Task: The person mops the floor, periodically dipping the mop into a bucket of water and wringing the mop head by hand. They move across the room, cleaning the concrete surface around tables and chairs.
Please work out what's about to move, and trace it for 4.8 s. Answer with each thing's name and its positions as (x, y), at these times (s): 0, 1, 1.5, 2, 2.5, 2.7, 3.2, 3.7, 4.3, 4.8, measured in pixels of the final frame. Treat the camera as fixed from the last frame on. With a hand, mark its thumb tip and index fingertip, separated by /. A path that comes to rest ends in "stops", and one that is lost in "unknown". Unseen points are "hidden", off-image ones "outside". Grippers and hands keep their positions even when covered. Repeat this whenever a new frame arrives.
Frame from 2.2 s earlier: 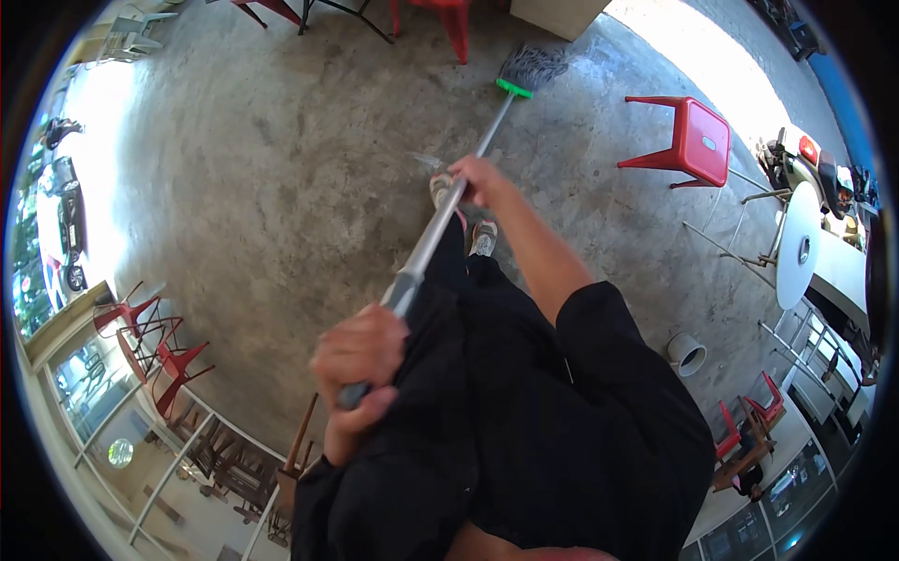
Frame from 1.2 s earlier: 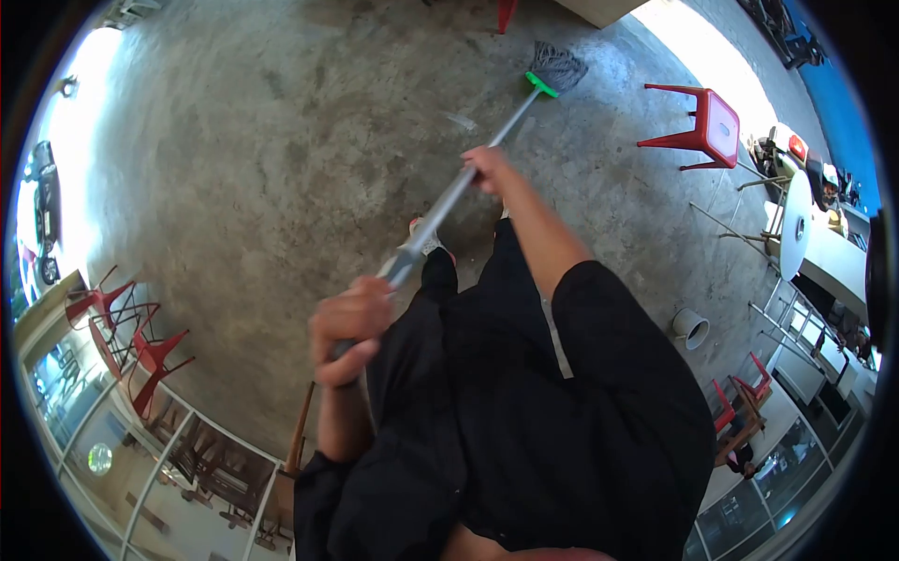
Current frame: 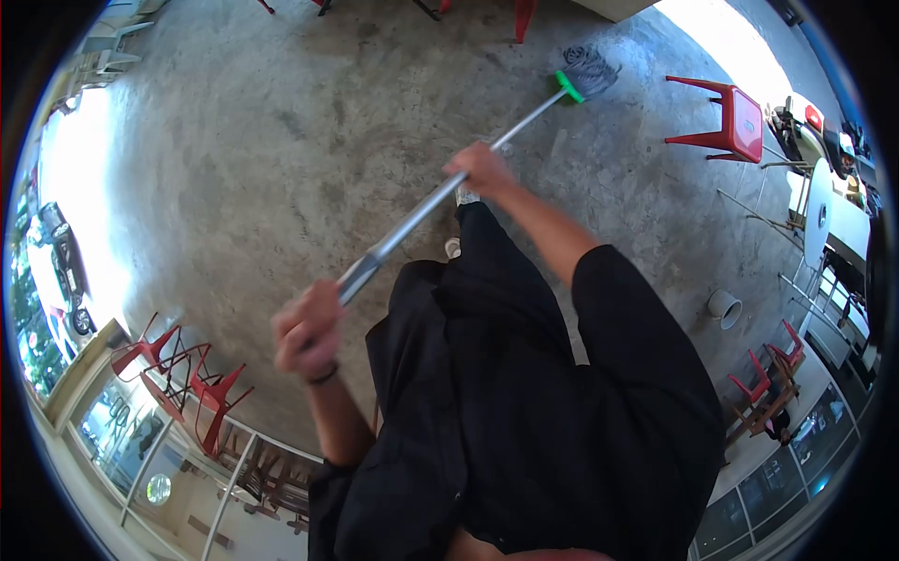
string mop with green clamp and silver handle: (447, 188) (282, 122) (214, 124) (349, 41) (155, 101) (149, 99) (247, 56) (114, 69) (126, 59) (125, 83)
left hand: (298, 333)/(317, 333) (147, 200)/(162, 205) (48, 266)/(57, 272) (218, 62)/(215, 77) unknown
right hand: (458, 177)/(455, 172) (340, 123)/(337, 117) (205, 170)/(207, 163) (419, 63)/(424, 59) (139, 138)/(151, 134) (141, 128)/(148, 125) (316, 65)/(327, 54) (134, 73)/(141, 73) (168, 59)/(171, 56) (157, 85)/(161, 84)

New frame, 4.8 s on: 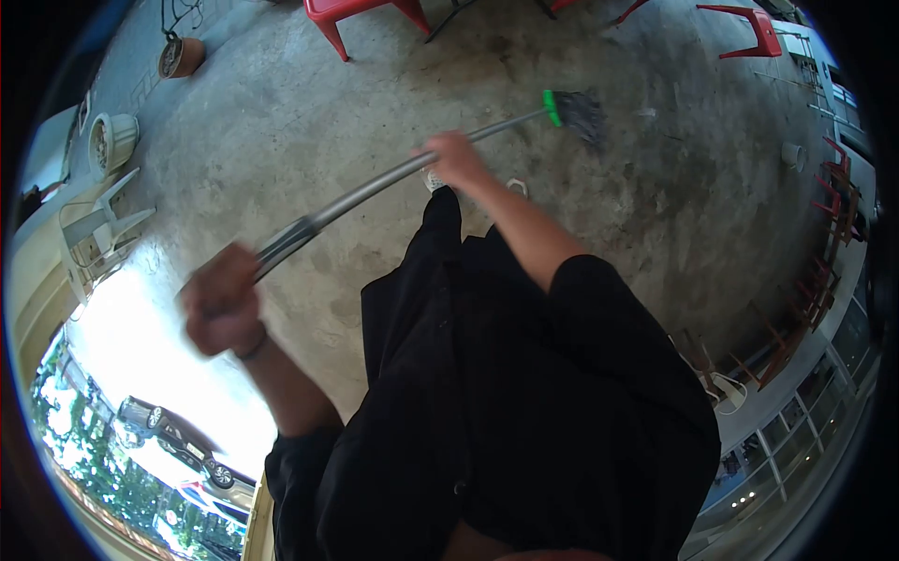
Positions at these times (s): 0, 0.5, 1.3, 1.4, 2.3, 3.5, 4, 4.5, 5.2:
string mop with green clamp and silver handle: (417, 163) (521, 251) (544, 334) (488, 377) (675, 299) (654, 383) (689, 368) (712, 322) (728, 297)
left hand: (193, 308)/(219, 312) outside (451, 512)/(465, 476) outside/(413, 533) (667, 377)/(663, 367) (661, 454)/(654, 446) (709, 406)/(702, 403) (799, 404)/(788, 394) (785, 298)/(775, 295)
right hand: (420, 162)/(423, 158) (443, 274)/(437, 268) (512, 293)/(519, 286) (457, 345)/(462, 337) (658, 263)/(661, 261) (629, 345)/(629, 339) (668, 336)/(665, 339) (671, 285)/(666, 283) (692, 274)/(693, 275)

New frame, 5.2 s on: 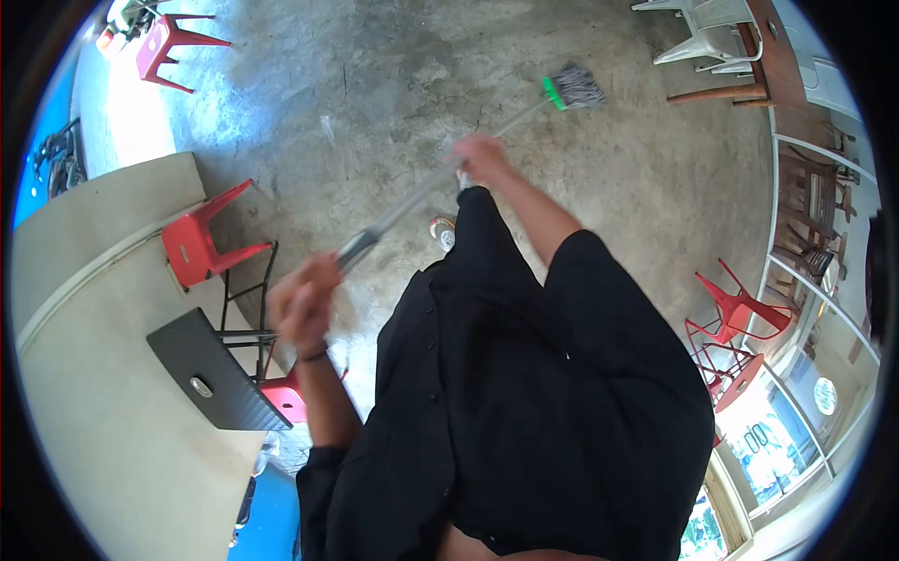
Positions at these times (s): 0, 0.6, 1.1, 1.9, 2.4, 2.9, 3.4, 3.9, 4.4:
string mop with green clamp and silver handle: (445, 171) (366, 92) outside outside outside hidden hidden hidden hidden
left hand: (305, 292)/(322, 297) (141, 188)/(160, 197) outside unknown
right hand: (459, 162)/(460, 159) (389, 122)/(382, 121) (460, 3)/(463, 0) outside outside outside outside outside unknown

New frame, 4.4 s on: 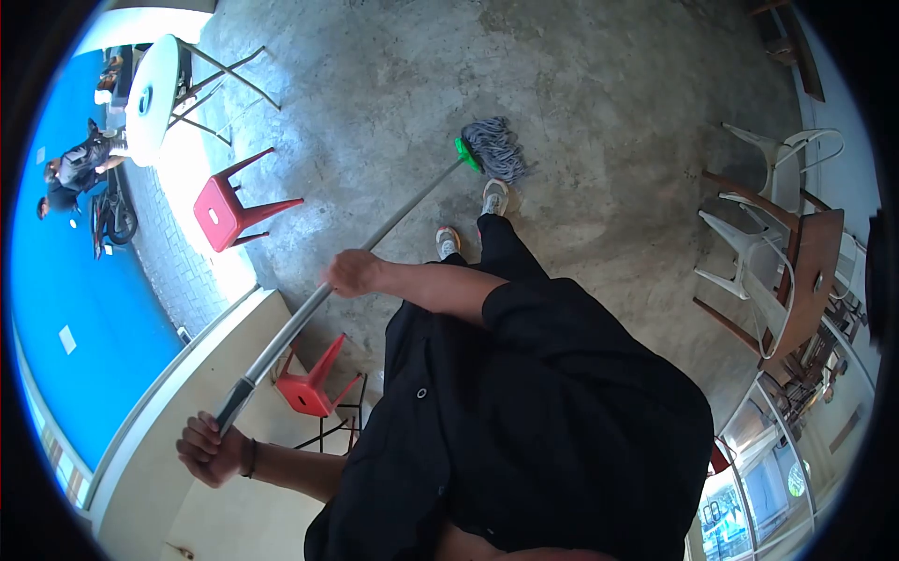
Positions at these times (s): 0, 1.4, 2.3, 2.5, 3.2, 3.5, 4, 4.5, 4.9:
string mop with green clamp and silver handle: (320, 295) (189, 153) outside outside outside (150, 2) outside hidden hidden
left hand: (180, 456)/(202, 460) (44, 252)/(64, 252) outside unknown
right hand: (333, 285)/(333, 280) (249, 157)/(262, 144) outside outside outside (198, 6)/outside outside outside outside

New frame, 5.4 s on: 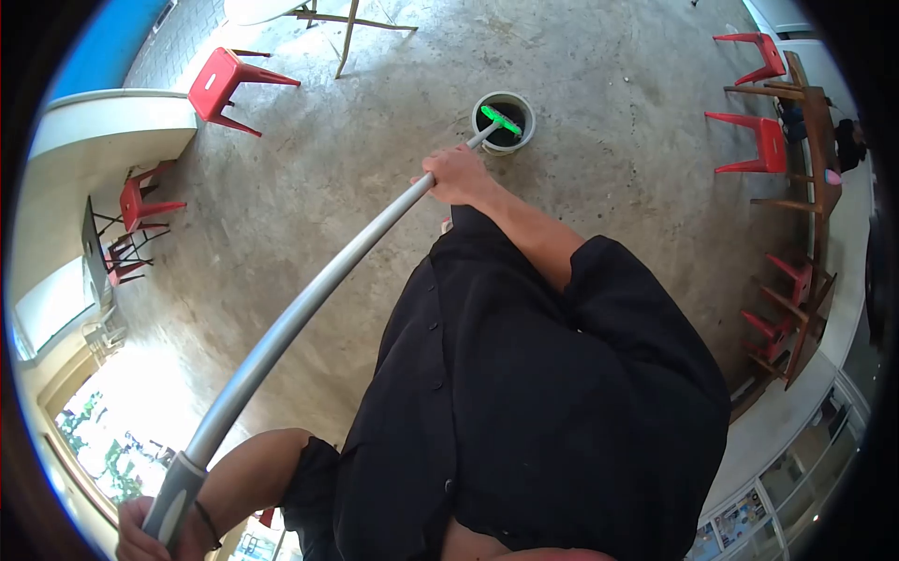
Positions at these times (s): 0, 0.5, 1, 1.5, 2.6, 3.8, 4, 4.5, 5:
string mop with green clamp and silver handle: (412, 195) (512, 139) (557, 179) (577, 301) (574, 324) (521, 158) (514, 154) (510, 151) (513, 144)
right hand: (425, 184)/(432, 176) (489, 158)/(490, 154) (501, 179)/(509, 174) (510, 232)/(521, 221) (514, 221)/(522, 210) (508, 164)/(519, 176) (513, 167)/(510, 181) (523, 103)/(534, 112) (521, 97)/(507, 114)

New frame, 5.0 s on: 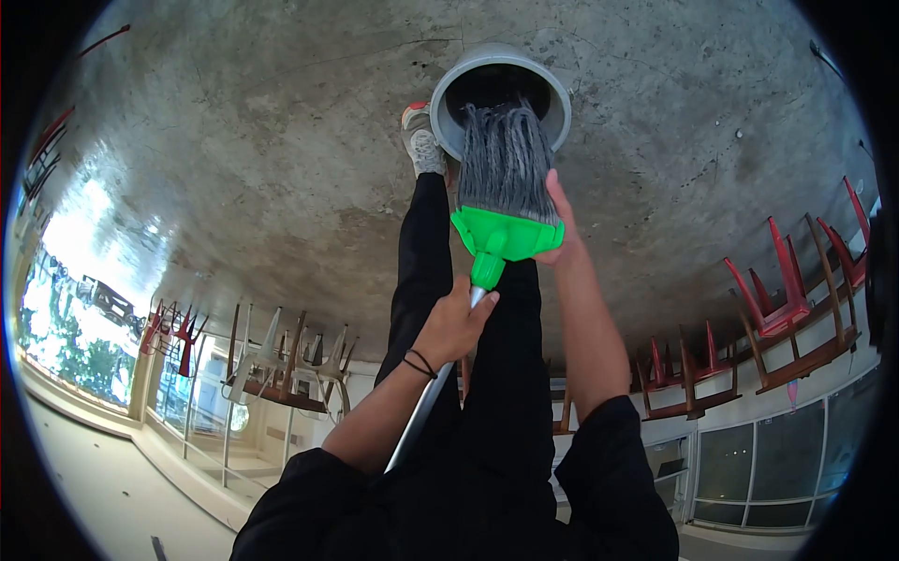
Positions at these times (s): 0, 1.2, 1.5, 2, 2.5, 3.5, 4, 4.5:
string mop with green clamp and silver handle: (435, 384) (485, 337) (481, 346) (478, 332) (489, 362) (459, 369) (409, 478) (327, 496)
left hand: (493, 296)/(471, 296) (493, 113)/(545, 133) (531, 146)/(521, 143) (534, 141)/(514, 134) (536, 113)/(551, 106) (543, 129)/(512, 137) (408, 488)/(427, 478) (319, 508)/(311, 495)
right hand: (557, 170)/(504, 173) (528, 233)/(498, 209) (510, 222)/(488, 216) (499, 221)/(499, 213) (506, 261)/(491, 251) (498, 275)/(498, 268) (540, 397)/(522, 386) (576, 515)/(484, 481)

